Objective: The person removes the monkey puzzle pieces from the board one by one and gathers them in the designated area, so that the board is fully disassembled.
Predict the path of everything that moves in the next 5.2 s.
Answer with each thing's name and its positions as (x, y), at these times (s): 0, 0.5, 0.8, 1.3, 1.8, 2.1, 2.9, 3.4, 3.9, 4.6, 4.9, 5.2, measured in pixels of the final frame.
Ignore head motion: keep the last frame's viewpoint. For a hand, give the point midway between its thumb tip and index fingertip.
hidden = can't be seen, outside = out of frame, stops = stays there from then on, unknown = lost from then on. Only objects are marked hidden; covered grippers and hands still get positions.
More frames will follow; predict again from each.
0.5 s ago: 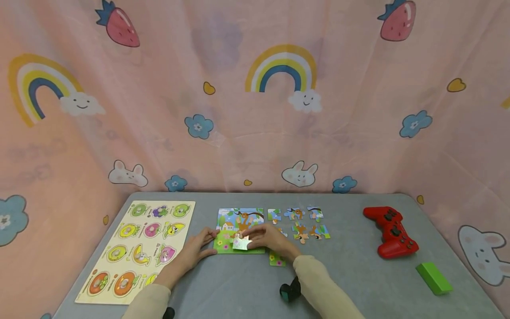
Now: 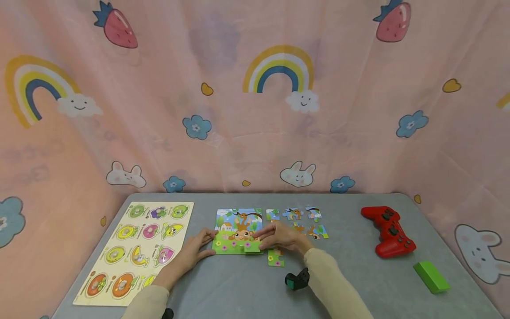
green jigsaw piece with flower and tabs: (251, 246) (267, 250) (278, 252) (290, 254) (306, 255) (307, 254) (309, 257) stops
right hand: (264, 240) (279, 243) (290, 246) (303, 248) (315, 250) (317, 252) (316, 252) (282, 232) (264, 235) (257, 240) (257, 240) (260, 236)

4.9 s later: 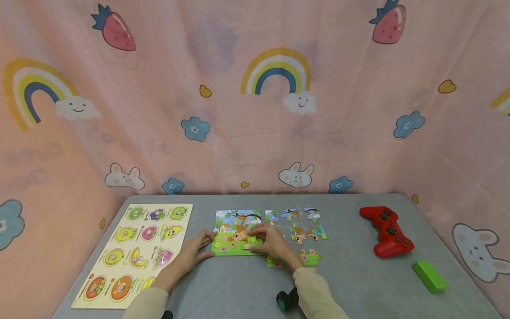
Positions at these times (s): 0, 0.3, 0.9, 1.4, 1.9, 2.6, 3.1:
green corner jigsaw piece with flowers: (252, 243) (252, 241) (256, 240) (264, 240) (286, 242) (322, 249) (331, 253)
right hand: (256, 241) (259, 237) (268, 236) (277, 237) (298, 241) (332, 246) (340, 248)

